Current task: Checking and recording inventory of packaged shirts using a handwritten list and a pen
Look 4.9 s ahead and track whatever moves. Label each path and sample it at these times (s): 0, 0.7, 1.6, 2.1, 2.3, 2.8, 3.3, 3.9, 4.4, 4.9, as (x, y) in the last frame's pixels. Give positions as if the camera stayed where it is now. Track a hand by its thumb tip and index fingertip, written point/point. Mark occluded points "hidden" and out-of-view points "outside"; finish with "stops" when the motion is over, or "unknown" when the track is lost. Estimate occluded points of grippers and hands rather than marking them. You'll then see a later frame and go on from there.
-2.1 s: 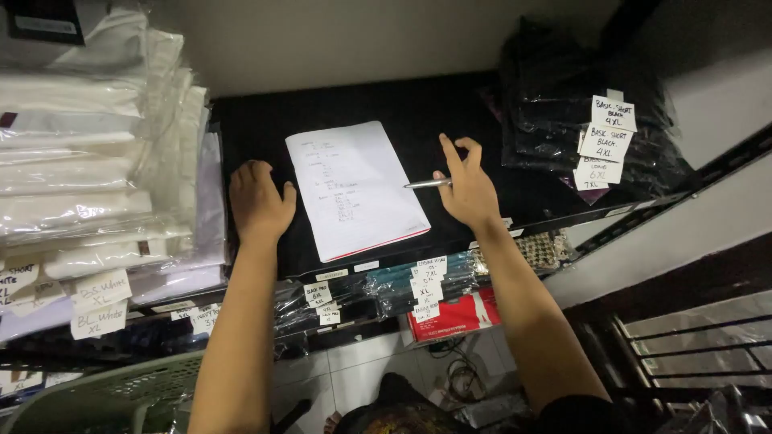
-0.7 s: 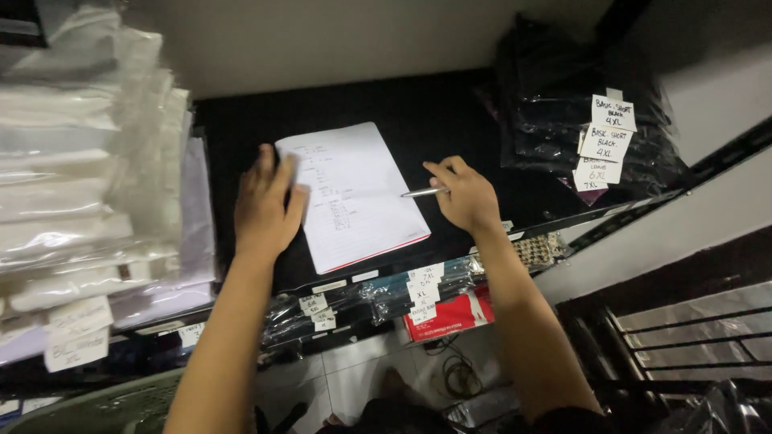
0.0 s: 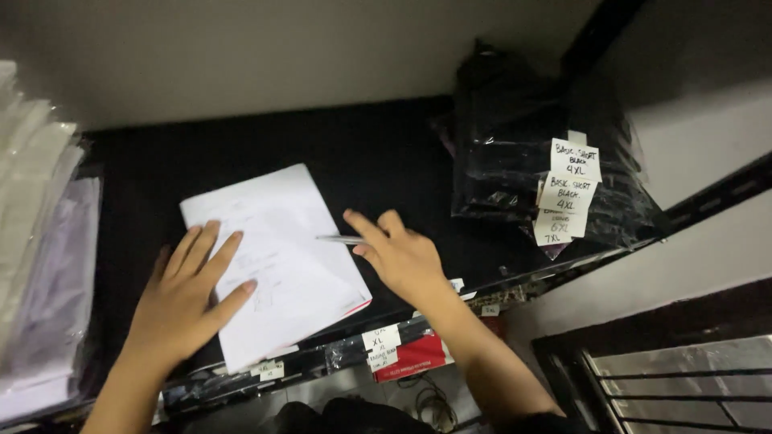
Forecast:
lined notebook with handwritten list: (275, 265) (261, 256) (251, 264) stops
silver pen: (350, 240) (380, 244) (338, 253) (333, 281) (333, 285) (326, 294) stops
left hand: (250, 288)/(238, 236) (257, 290)/(230, 246) (261, 314)/(252, 269) (263, 323)/(255, 271) stops
right hand: (356, 250)/(352, 217) (347, 271)/(360, 221) (297, 269)/(293, 283) (291, 311)/(299, 309) (290, 310)/(299, 311) (279, 317)/(293, 317) (279, 313)/(295, 317) stops

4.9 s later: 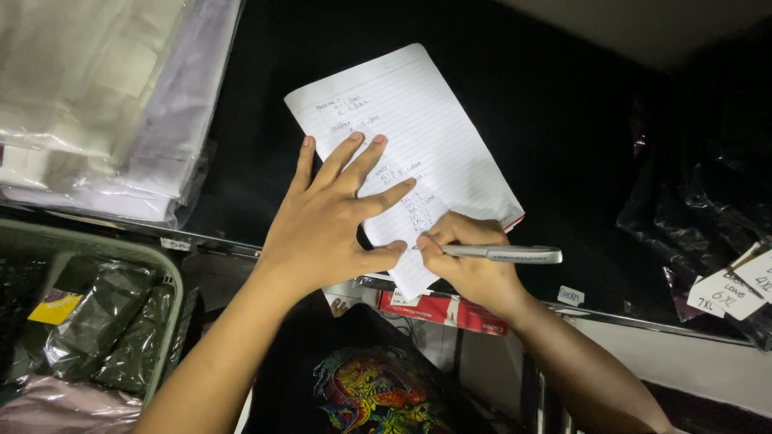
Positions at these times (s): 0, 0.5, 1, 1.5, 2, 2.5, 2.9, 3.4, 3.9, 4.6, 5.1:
silver pen: (490, 252) (490, 251) (491, 250) (495, 248) (502, 246) (492, 254) (495, 249) (495, 251) (510, 234) (511, 244) (501, 247)
left hand: (404, 249)/(413, 186) (407, 248)/(414, 187) (404, 249)/(413, 185) (404, 250)/(412, 185) (405, 250)/(412, 185) (405, 250)/(413, 186) (405, 249)/(415, 186) (406, 249)/(415, 186) (413, 265)/(388, 146) (410, 247)/(377, 139) (411, 258)/(409, 163)
right hand: (420, 243)/(438, 257) (423, 243)/(441, 260) (422, 242)/(439, 256) (429, 241)/(442, 256) (433, 234)/(446, 251) (422, 240)/(440, 258) (427, 239)/(442, 255) (426, 237)/(441, 257) (440, 228)/(453, 243) (441, 232)/(451, 244) (434, 238)/(455, 251)

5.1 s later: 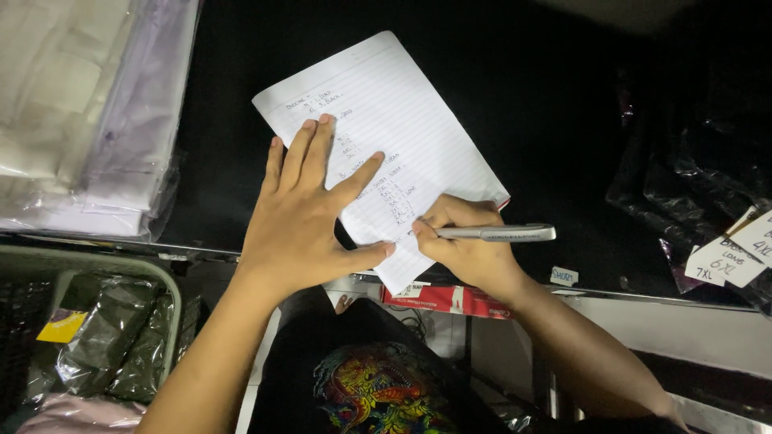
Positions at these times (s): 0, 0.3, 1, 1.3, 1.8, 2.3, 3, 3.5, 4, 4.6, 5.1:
lined notebook with handwritten list: (381, 157) (381, 156) (390, 153) (386, 155) (385, 155) (393, 158) (397, 155) (397, 156) (394, 161) (389, 160) (388, 160)
silver pen: (484, 233) (491, 227) (491, 223) (487, 207) (504, 230) (491, 245) outside outside (651, 269) (491, 229) (506, 239)
white Basic Short Black 4XL paper label: (754, 240) (754, 240) (754, 240) (754, 240) (754, 240) (754, 240) outside outside (767, 235) stops
left hand: (393, 250)/(382, 155) (394, 248)/(377, 150) (394, 266)/(408, 205) (382, 281)/(403, 226) (383, 289)/(400, 226) (396, 287)/(402, 227) (395, 278)/(405, 226) (395, 278)/(405, 226) (392, 284)/(401, 229) (385, 287)/(403, 247) (381, 277)/(401, 246)
right hand: (415, 228)/(437, 240) (423, 220)/(439, 236) (422, 222)/(442, 234) (425, 222)/(440, 231) (445, 222)/(438, 229) (441, 217)/(440, 216) outside outside (583, 218)/(567, 223) (419, 233)/(431, 233) (434, 216)/(441, 224)

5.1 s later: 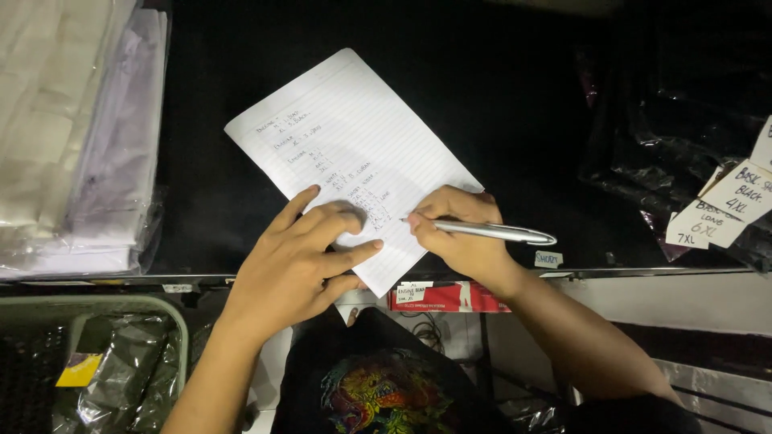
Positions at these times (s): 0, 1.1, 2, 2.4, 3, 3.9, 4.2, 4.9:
silver pen: (480, 229) (460, 226) (462, 225) (468, 221) (472, 220) (470, 219) (466, 219) (464, 222)
left hand: (365, 281)/(380, 248) (372, 266)/(375, 244) (376, 273)/(375, 244) stops
right hand: (409, 216)/(416, 223) (396, 225)/(412, 238) (396, 224)/(414, 235) stops

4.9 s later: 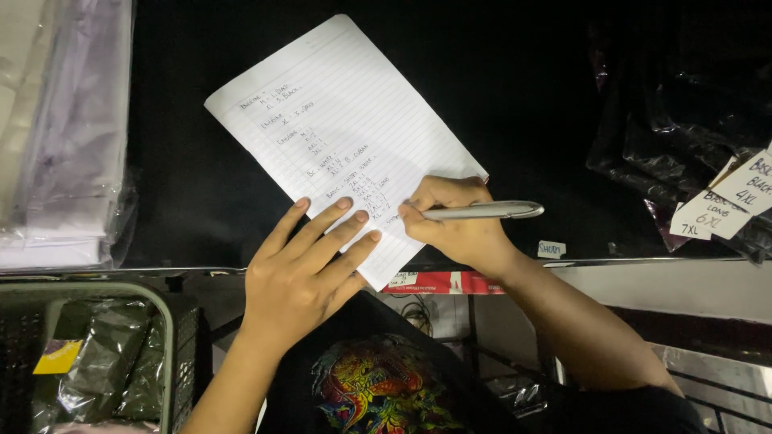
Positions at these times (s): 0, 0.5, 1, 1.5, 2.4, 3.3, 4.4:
silver pen: (470, 212) (471, 215) (485, 206) (481, 202) (486, 196) (491, 200) (481, 204)
right hand: (401, 209)/(421, 222) (400, 208)/(422, 224) (412, 200)/(426, 215) (410, 201)/(433, 216) (414, 204)/(433, 215) (419, 194)/(437, 210) (410, 201)/(435, 214)

